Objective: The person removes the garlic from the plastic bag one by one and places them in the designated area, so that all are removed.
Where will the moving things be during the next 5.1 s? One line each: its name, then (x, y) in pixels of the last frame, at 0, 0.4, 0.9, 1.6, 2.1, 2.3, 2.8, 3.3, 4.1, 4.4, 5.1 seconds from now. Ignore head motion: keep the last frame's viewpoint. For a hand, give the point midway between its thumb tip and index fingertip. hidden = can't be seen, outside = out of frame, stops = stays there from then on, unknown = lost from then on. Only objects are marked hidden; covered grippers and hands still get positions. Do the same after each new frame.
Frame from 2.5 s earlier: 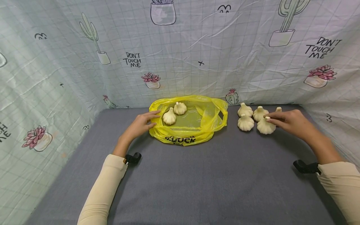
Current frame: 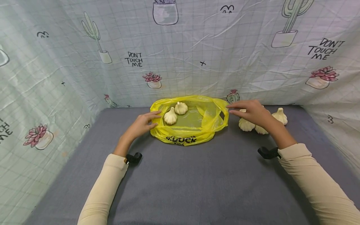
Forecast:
white garlic bulb: (181, 109) (181, 109) (181, 109) (181, 109) (181, 109) (181, 109) (181, 110) (185, 110) (194, 114) (196, 118) (202, 121)
right hand: (228, 111) (210, 110) (194, 107) (182, 104) (179, 104) (178, 104) (177, 105) (181, 105) (190, 110) (192, 114) (200, 117)

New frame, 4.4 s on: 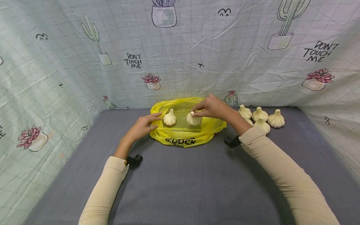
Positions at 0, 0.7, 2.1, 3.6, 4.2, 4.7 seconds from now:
white garlic bulb: (194, 119) (200, 121) (215, 127) (232, 130) (247, 130) (263, 136)
right hand: (190, 114) (198, 117) (215, 124) (233, 127) (249, 127) (269, 134)

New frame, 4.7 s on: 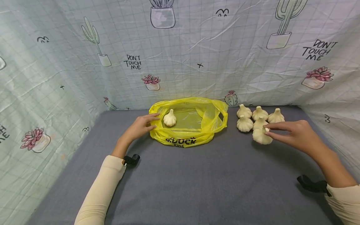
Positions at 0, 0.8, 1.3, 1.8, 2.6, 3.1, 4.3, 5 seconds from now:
white garlic bulb: (262, 136) (281, 136) (284, 134) (285, 133) (286, 133) (283, 131) (279, 131) (279, 131)
right hand: (268, 133) (288, 133) (291, 130) (289, 128) (285, 125) (284, 122) (282, 122) (264, 121)

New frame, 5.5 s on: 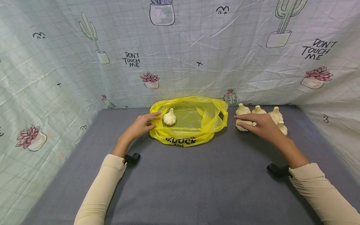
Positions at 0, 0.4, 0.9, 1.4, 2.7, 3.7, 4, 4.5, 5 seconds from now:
white garlic bulb: (170, 118) (170, 118) (170, 118) (170, 118) (171, 117) (189, 113) (193, 114) (204, 115) (211, 115)
right hand: (237, 122) (217, 120) (195, 118) (182, 115) (171, 111) (185, 104) (188, 105) (201, 109) (210, 110)

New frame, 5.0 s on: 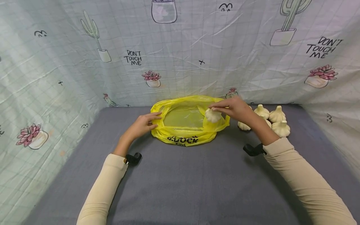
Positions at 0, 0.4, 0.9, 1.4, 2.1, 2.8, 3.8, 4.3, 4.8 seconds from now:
white garlic bulb: (213, 114) (218, 115) (228, 115) (239, 115) (247, 118) (254, 121) (270, 132) (280, 141) (284, 141)
right hand: (212, 109) (219, 110) (229, 110) (240, 110) (250, 111) (257, 115) (273, 124) (284, 132) (288, 133)

